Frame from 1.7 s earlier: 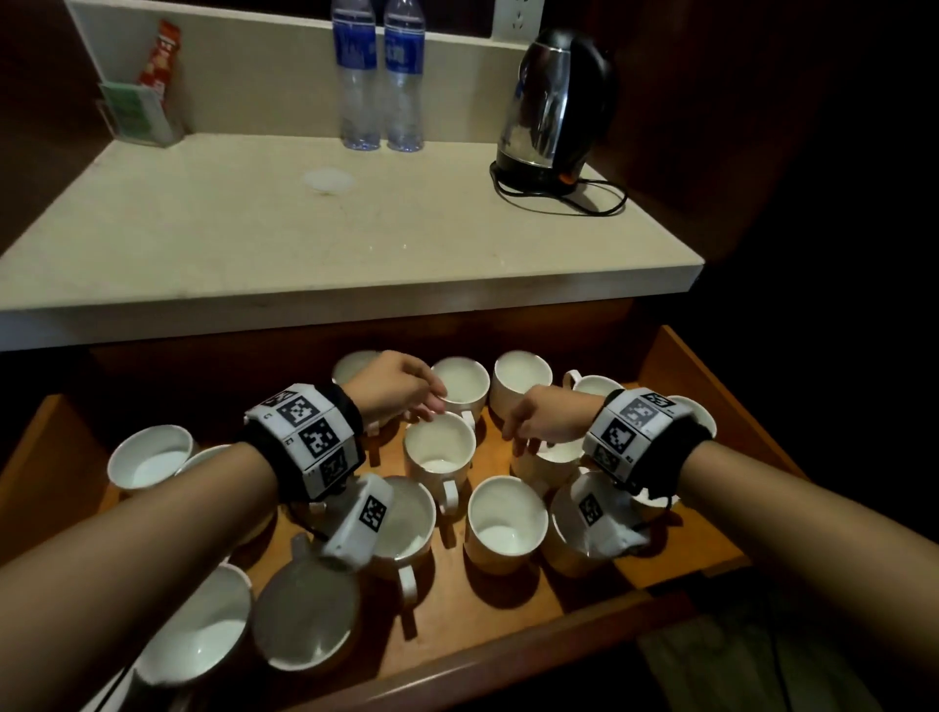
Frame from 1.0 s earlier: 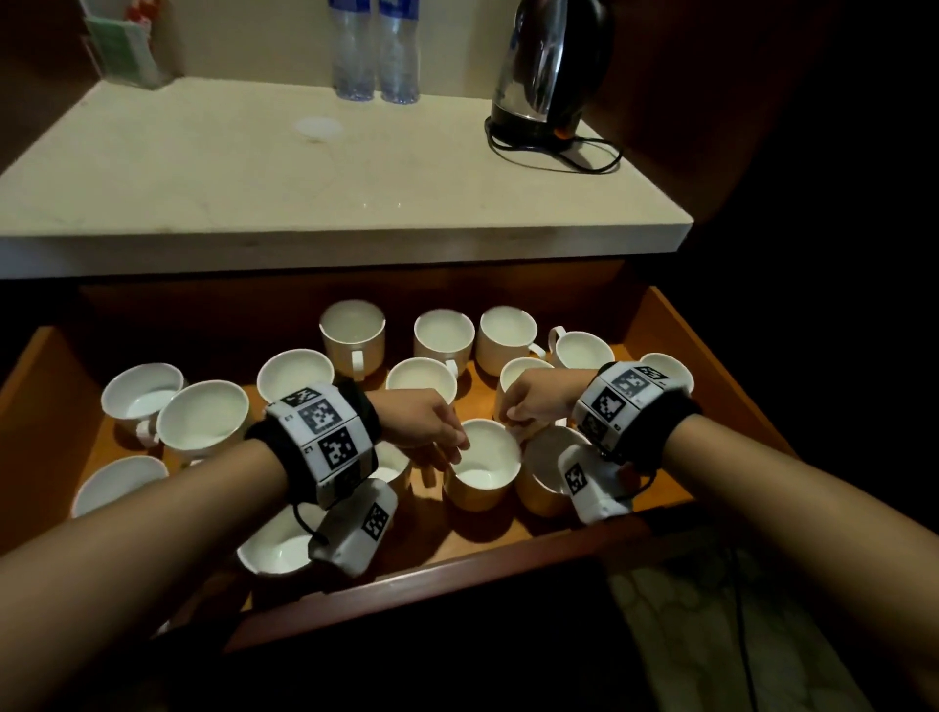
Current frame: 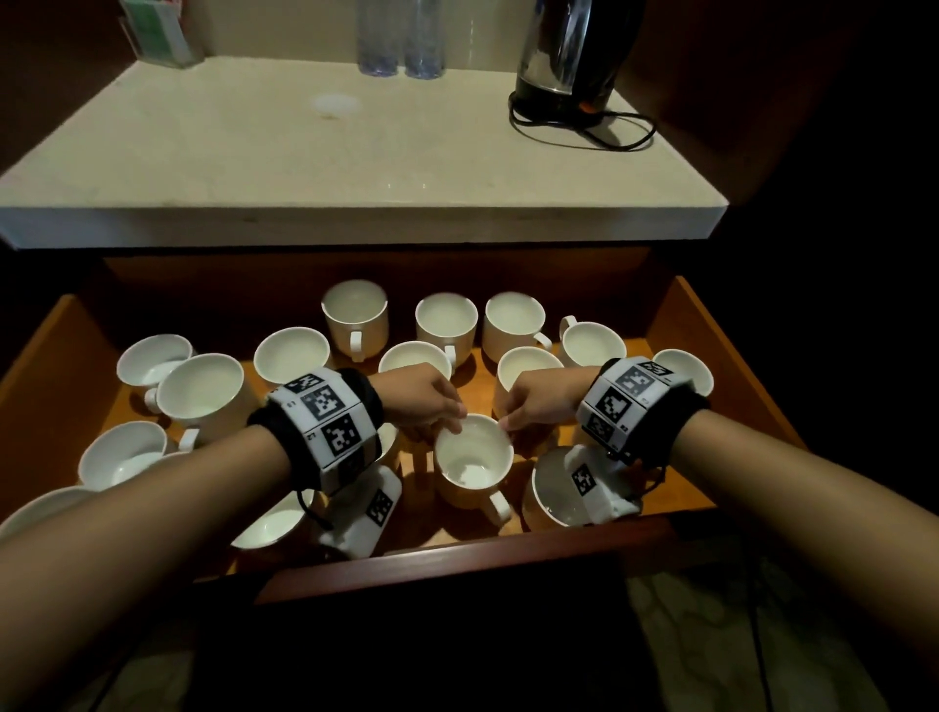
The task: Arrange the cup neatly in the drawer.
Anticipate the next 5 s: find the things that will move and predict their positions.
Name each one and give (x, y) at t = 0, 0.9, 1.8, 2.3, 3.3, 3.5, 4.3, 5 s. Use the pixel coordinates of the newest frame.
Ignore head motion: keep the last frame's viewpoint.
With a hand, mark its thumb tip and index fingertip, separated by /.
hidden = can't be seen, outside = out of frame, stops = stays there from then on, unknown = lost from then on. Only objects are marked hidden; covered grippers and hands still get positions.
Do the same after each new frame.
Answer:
left hand: (468, 409)/(466, 416) (498, 357)/(493, 366) (514, 347)/(503, 353) (516, 344)/(506, 349) (499, 335)/(511, 332) (493, 334)/(507, 329) (499, 335)/(512, 326) (495, 327)/(488, 316)
right hand: (497, 421)/(502, 435) (563, 361)/(553, 354) (558, 317)/(556, 352) (564, 321)/(560, 362) (538, 288)/(535, 313) (545, 285)/(544, 314) (550, 284)/(543, 306) (579, 280)/(579, 315)

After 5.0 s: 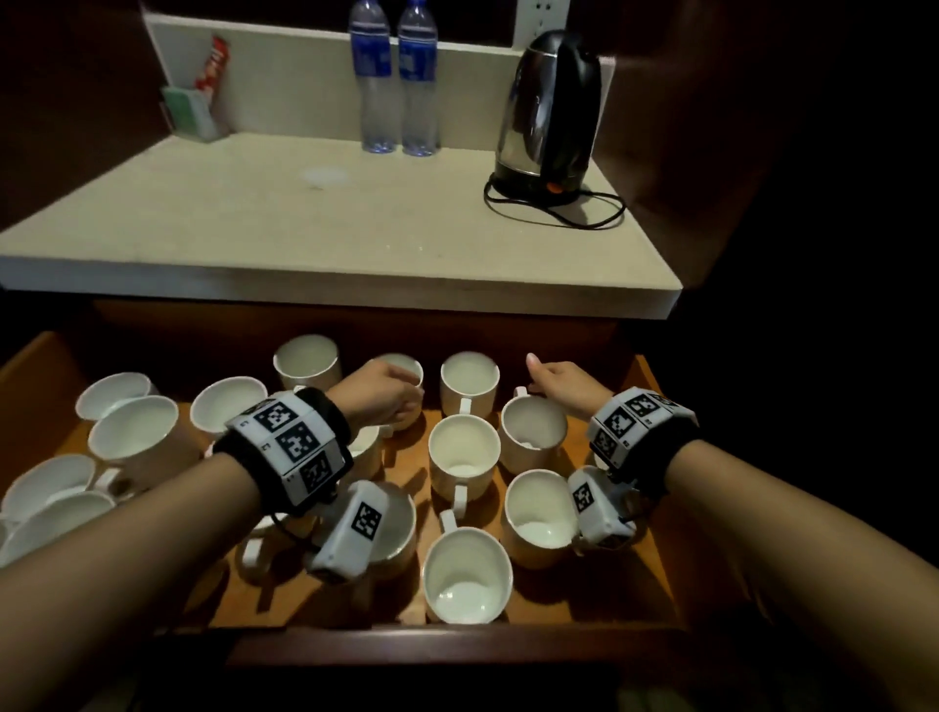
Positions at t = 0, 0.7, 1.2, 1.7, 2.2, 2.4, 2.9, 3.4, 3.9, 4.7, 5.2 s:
white mug: (533, 429) (537, 430) (541, 427) (536, 418) (535, 415) (536, 415) (538, 407) stops
left hand: (420, 396)/(422, 384) (529, 429)/(529, 427) (507, 414)/(521, 415) (513, 403)/(525, 400) (507, 399)/(517, 398) (506, 406)/(516, 408) (509, 403)/(521, 399) (508, 401)/(519, 396) (594, 421)/(607, 421) (543, 446)/(546, 458) (527, 448)/(530, 455)
right hand: (521, 354)/(528, 387) (560, 363)/(555, 396) (577, 355)/(573, 389) (576, 362)/(565, 394) (577, 360)/(570, 393) (575, 361)/(568, 385) (567, 357)/(554, 377) (572, 354)/(563, 390) (632, 375)/(652, 426) (562, 448)/(573, 469) (575, 486)/(587, 485)

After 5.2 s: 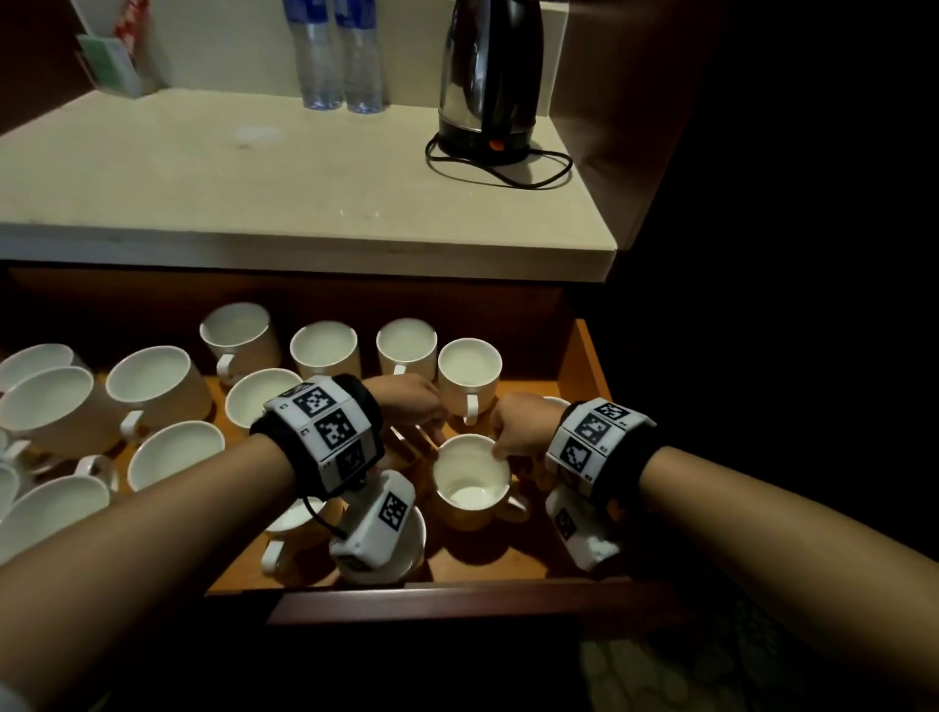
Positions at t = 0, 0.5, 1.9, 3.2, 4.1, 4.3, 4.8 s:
white mug: (471, 480) (472, 470) (467, 456) stops
white mug: (384, 548) (384, 548) (384, 548) (420, 518) (411, 507) (409, 525) (409, 525)
left hand: (443, 412)/(451, 420) (444, 414)/(450, 423) (363, 405)/(373, 412) (352, 407)/(370, 412) (345, 398)/(359, 406) (301, 376)/(319, 382) (124, 362)/(148, 372)
right hand: (498, 450)/(506, 448) (498, 445)/(492, 438) (444, 410)/(452, 408) (414, 479)/(398, 467) (412, 470)/(418, 447) (364, 443)/(394, 432) (238, 426)/(269, 424)

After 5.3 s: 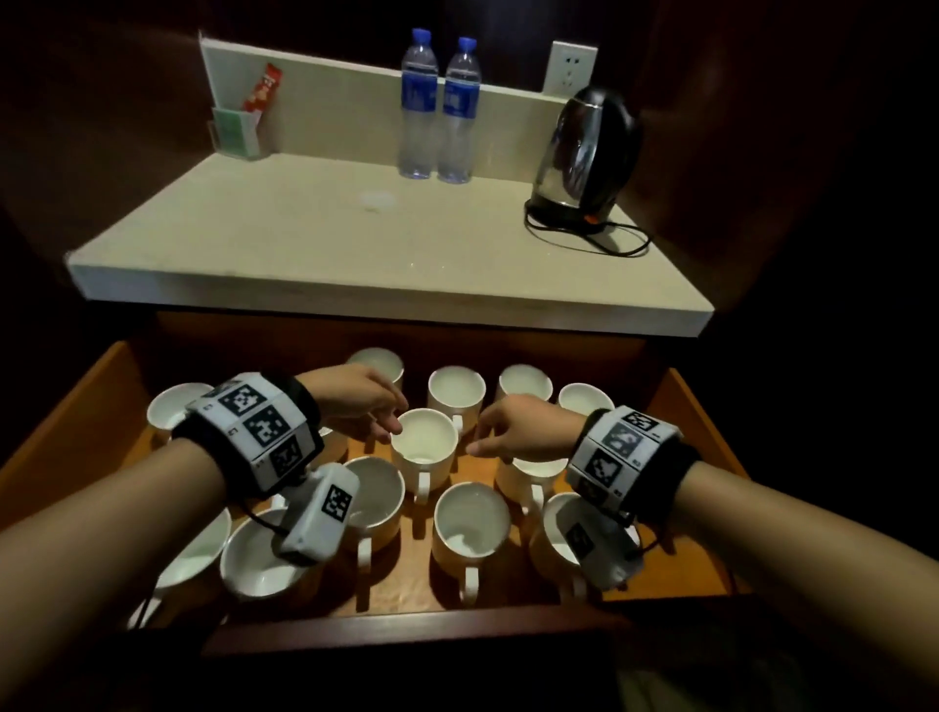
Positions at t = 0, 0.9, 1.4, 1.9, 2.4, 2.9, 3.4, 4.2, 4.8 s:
white mug: (268, 558) (268, 558) (283, 520) (283, 509) (293, 504) (299, 512) (297, 514) (293, 507) (270, 528)
left hand: (391, 404)/(407, 409) (219, 429)/(241, 431) (245, 450)/(261, 457) (250, 467)/(256, 481) (259, 470)/(270, 484) (257, 488)/(265, 511) (311, 480)/(313, 471) (271, 487)/(281, 482) (137, 440)/(158, 447)
right hand: (464, 445)/(478, 451) (294, 504)/(299, 491) (306, 474)/(308, 463) (322, 473)/(326, 467) (325, 463)/(327, 459) (328, 489)/(326, 472) (363, 468)/(362, 449) (366, 473)/(351, 471) (203, 524)/(235, 508)

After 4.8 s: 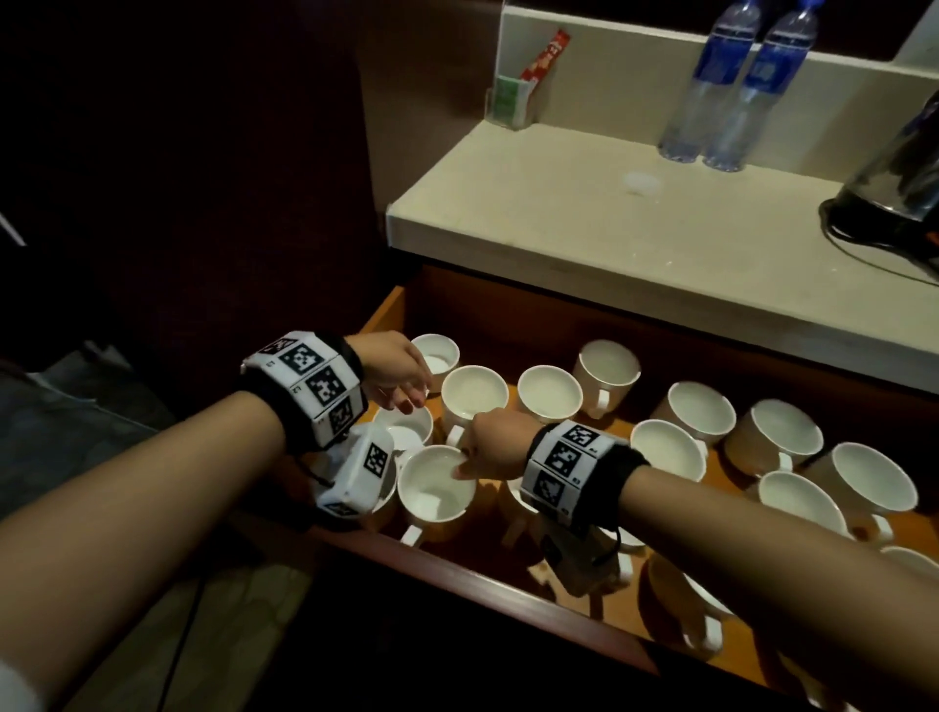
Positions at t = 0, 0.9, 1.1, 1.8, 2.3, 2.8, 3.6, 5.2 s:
white mug: (370, 496) (370, 496) (363, 485) (377, 466) (376, 461) (368, 463) (391, 476) (391, 473)
small white cup: (403, 430) (403, 430) (403, 430) (403, 430) (403, 430) (403, 430) (403, 430) (391, 405)
left hand: (423, 381)/(433, 391) (378, 362)/(388, 373) (358, 349)/(369, 356) (336, 351)/(354, 350) (349, 354)/(368, 353) (357, 360)/(375, 361) (378, 369)/(394, 373) (369, 381)/(368, 384)
right hand: (453, 470)/(476, 464) (412, 428)/(428, 420) (366, 453)/(363, 425) (376, 411)/(378, 407) (390, 423)/(373, 407) (388, 433)/(389, 420) (405, 447)/(428, 439) (415, 404)/(419, 405)

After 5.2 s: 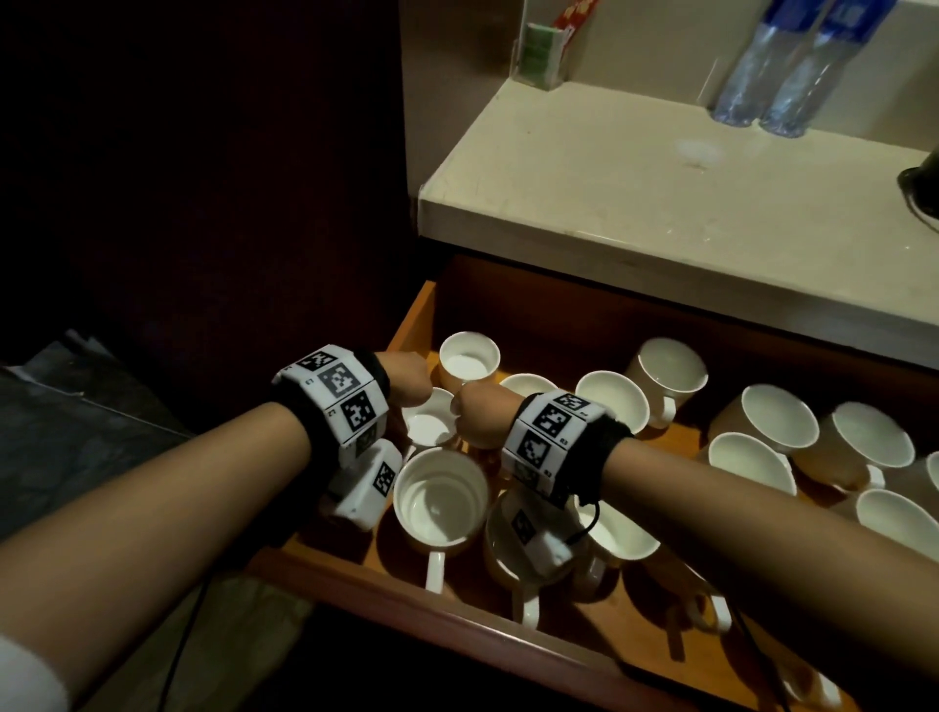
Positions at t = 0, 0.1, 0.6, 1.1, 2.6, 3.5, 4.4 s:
small white cup: (431, 421) (434, 417) (437, 411) (461, 411) hidden (431, 402) (431, 402)
left hand: (408, 397)/(411, 404) (411, 394)/(413, 405) (417, 396)/(421, 410) (451, 449)/(454, 440) (494, 392)/(485, 391) (589, 472)/(576, 472) (720, 452)/(711, 456)
right hand: (462, 422)/(463, 421) (460, 420)/(459, 416) (465, 406)/(454, 404) (542, 508)/(532, 482) (619, 451)/(634, 455) (637, 496)/(646, 490) (805, 504)/(808, 507)

